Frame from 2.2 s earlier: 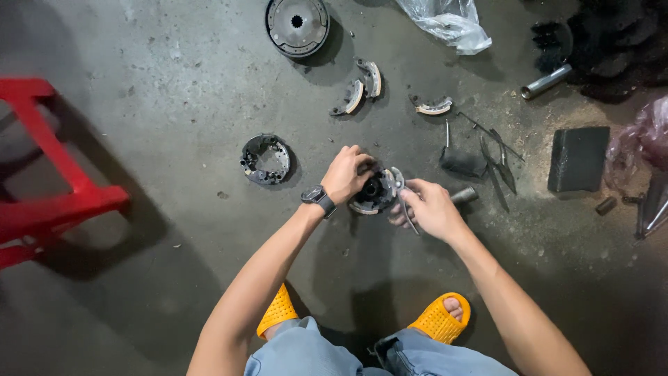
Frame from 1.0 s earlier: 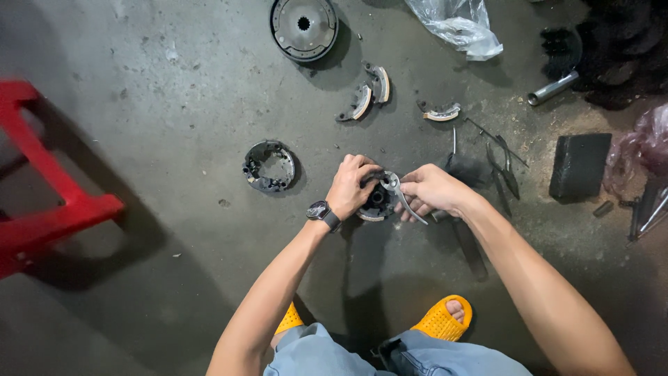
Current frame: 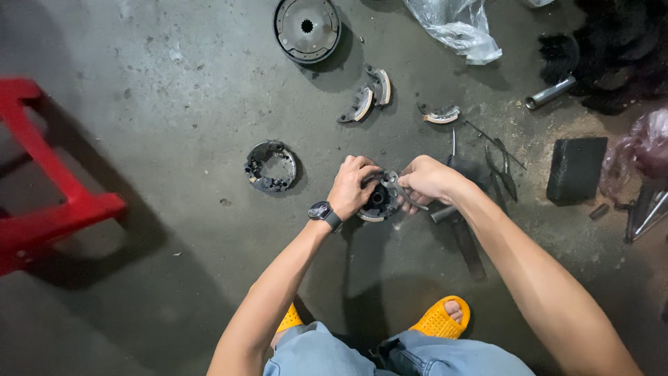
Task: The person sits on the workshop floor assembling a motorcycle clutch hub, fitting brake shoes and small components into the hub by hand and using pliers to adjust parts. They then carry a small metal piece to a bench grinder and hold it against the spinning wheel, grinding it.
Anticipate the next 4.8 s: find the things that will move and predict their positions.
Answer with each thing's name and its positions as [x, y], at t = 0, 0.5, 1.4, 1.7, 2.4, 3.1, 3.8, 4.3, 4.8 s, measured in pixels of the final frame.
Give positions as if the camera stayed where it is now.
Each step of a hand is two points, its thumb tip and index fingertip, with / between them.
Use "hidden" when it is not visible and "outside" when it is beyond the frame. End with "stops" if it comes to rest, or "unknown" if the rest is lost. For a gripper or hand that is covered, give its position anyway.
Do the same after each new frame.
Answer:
clutch hub with shoes: [378, 197] [377, 198] [377, 199] [379, 198] [378, 198] [377, 197] [405, 163] stops
silver pliers: [403, 192] [400, 189] [400, 195] [401, 194] [406, 182] [391, 173] [433, 149] stops
dark worn clutch shoe set: [271, 166] [271, 166] [271, 166] [271, 166] [271, 166] [271, 166] [271, 166] [281, 166] [372, 217]
left hand: [376, 183]/[380, 171] [377, 182]/[380, 172] [378, 182]/[381, 172] [378, 182]/[380, 172] [379, 231]/[367, 169] [375, 228]/[371, 178] [400, 190]/[389, 154] [266, 165]/[255, 152] [360, 222]/[357, 205]
right hand: [401, 181]/[400, 191] [400, 180]/[401, 193] [401, 185]/[398, 196] [401, 186]/[398, 199] [408, 181]/[400, 188] [399, 173]/[399, 177] [435, 216]/[435, 208] [399, 221]/[398, 212] [390, 226]/[396, 208]

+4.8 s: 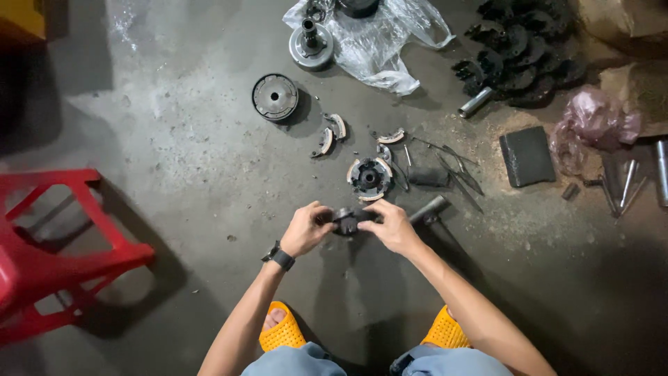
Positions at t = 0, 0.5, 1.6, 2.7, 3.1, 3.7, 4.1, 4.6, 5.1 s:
dark worn clutch shoe set: [345, 221] [347, 224] [348, 225] [336, 215] [344, 212] [352, 205] [338, 206] [335, 203] [308, 206]
left hand: [335, 227]/[333, 215] [334, 227]/[330, 215] [338, 228]/[334, 222] [328, 225]/[334, 207] [333, 212]/[332, 205] [308, 205]/[303, 190] [332, 201]/[337, 202] [339, 211]/[340, 203] [309, 213]/[310, 207]
right hand: [362, 226]/[365, 211] [355, 220]/[360, 212] [353, 223]/[349, 210] [341, 220]/[340, 209] [356, 220]/[350, 196] [360, 205]/[357, 198] [356, 204]/[351, 200] [355, 209]/[349, 210] [336, 191]/[339, 184]

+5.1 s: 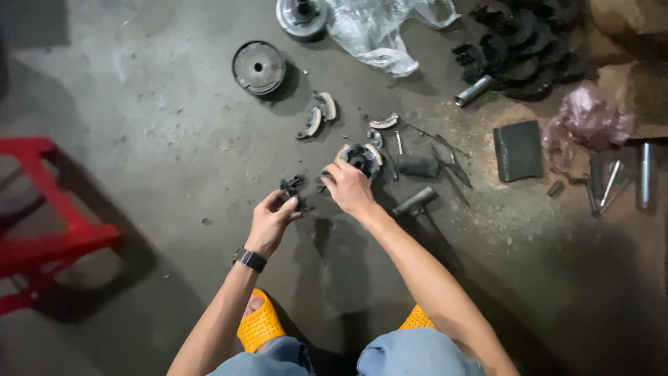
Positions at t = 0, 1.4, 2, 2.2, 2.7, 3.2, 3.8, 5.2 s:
thin metal rod: [436, 139] [362, 192] [361, 196] [361, 205] [378, 183] [370, 179] [359, 189] [359, 176]
dark worn clutch shoe set: [292, 192] [310, 193] [317, 195] [318, 199] [262, 183] stops
dark worn clutch shoe: [325, 183] [336, 196] stops
left hand: [293, 200]/[295, 193] [312, 201]/[313, 176] [312, 202]/[313, 179] [314, 209]/[315, 187] [276, 183]/[271, 170] [300, 191]/[298, 178] [295, 189]/[299, 174] [287, 185]/[282, 178]
right hand: [323, 179]/[326, 171] [336, 206]/[334, 197] [326, 209]/[337, 198] [318, 227]/[341, 213] [342, 186]/[348, 182] [346, 181]/[346, 176] [332, 193]/[330, 184] [340, 182]/[338, 179]

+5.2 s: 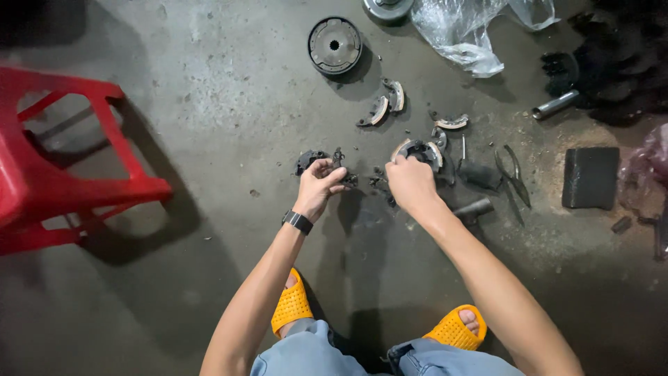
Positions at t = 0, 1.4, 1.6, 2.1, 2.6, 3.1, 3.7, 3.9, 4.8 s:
thin metal rod: [415, 173] [407, 164] [439, 180] [447, 178] [413, 193] [411, 192] [412, 186] [421, 194] [419, 201]
dark worn clutch shoe: [342, 170] [301, 156] [297, 141] hidden hidden hidden hidden hidden hidden
dark worn clutch shoe: [383, 187] [383, 187] [383, 187] [384, 179] [371, 174] [372, 176] [357, 179] [348, 169] [375, 171]
left hand: [341, 170]/[336, 162] [308, 162]/[305, 151] [307, 153]/[309, 146] [381, 198]/[384, 190] [365, 178]/[372, 168] [365, 180]/[368, 170] [355, 181]/[352, 171] [344, 171]/[343, 164] [369, 175]/[371, 167]
right hand: [395, 176]/[393, 172] [387, 164]/[387, 148] [412, 180]/[416, 171] [426, 179]/[422, 167] [397, 191]/[397, 183] [394, 191]/[393, 184] [378, 188]/[389, 184] [389, 189]/[391, 185] [393, 188]/[390, 188]

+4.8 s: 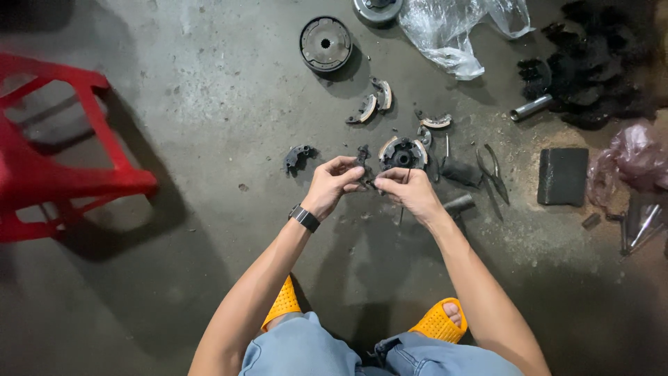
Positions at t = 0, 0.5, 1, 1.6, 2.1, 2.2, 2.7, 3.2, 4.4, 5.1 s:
thin metal rod: [405, 193] [402, 188] [392, 212] [402, 215] [412, 218] [412, 218] [412, 218] hidden hidden [401, 224]
dark worn clutch shoe set: [300, 157] [300, 157] [300, 157] [298, 159] [314, 158] [317, 157] [331, 156] [513, 175] outside hidden
dark worn clutch shoe: [363, 166] [362, 169] [294, 152] hidden hidden hidden hidden hidden hidden hidden
left hand: [358, 169]/[359, 162] [356, 172]/[352, 163] [291, 159]/[289, 150] [281, 158]/[274, 147] [239, 181]/[232, 171] [244, 172]/[232, 159] [298, 100]/[288, 81] [472, 124]/[484, 92] [474, 115]/[475, 97] [396, 187]/[421, 142]
right hand: [380, 181]/[377, 182] [375, 182]/[373, 182] [371, 211]/[376, 199] [325, 177]/[318, 164] [286, 165]/[290, 161] [290, 164]/[292, 159] [350, 161]/[348, 153] [548, 176]/[542, 160] outside [403, 232]/[403, 220]

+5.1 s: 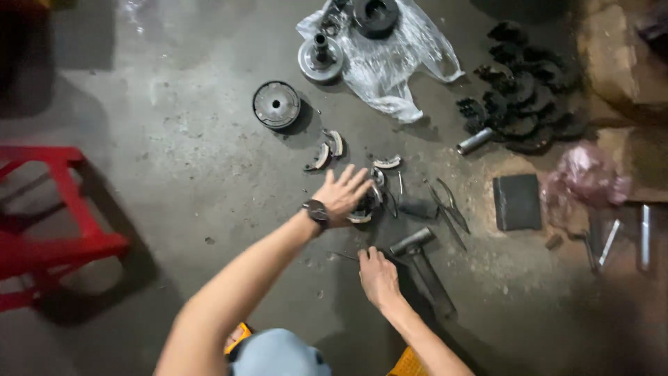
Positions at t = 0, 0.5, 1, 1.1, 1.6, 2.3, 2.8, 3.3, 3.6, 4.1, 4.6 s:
clutch hub with shoes: [361, 203] [344, 231] [323, 250] [318, 251] [321, 249] stops
thin metal rod: [360, 260] [430, 222] [408, 176] stops
left hand: [352, 224]/[370, 180] [347, 246]/[365, 201] [323, 274]/[334, 236] [327, 271]/[336, 237] [323, 276]/[305, 229] stops
right hand: [366, 268]/[364, 255] [415, 244]/[422, 236] [372, 217]/[375, 209] [359, 228]/[361, 220] [328, 238]/[341, 224] [330, 212]/[330, 204] [327, 242]/[326, 235] [329, 242]/[329, 237] [354, 228]/[357, 214] [339, 237]/[345, 221] [331, 246]/[328, 233]

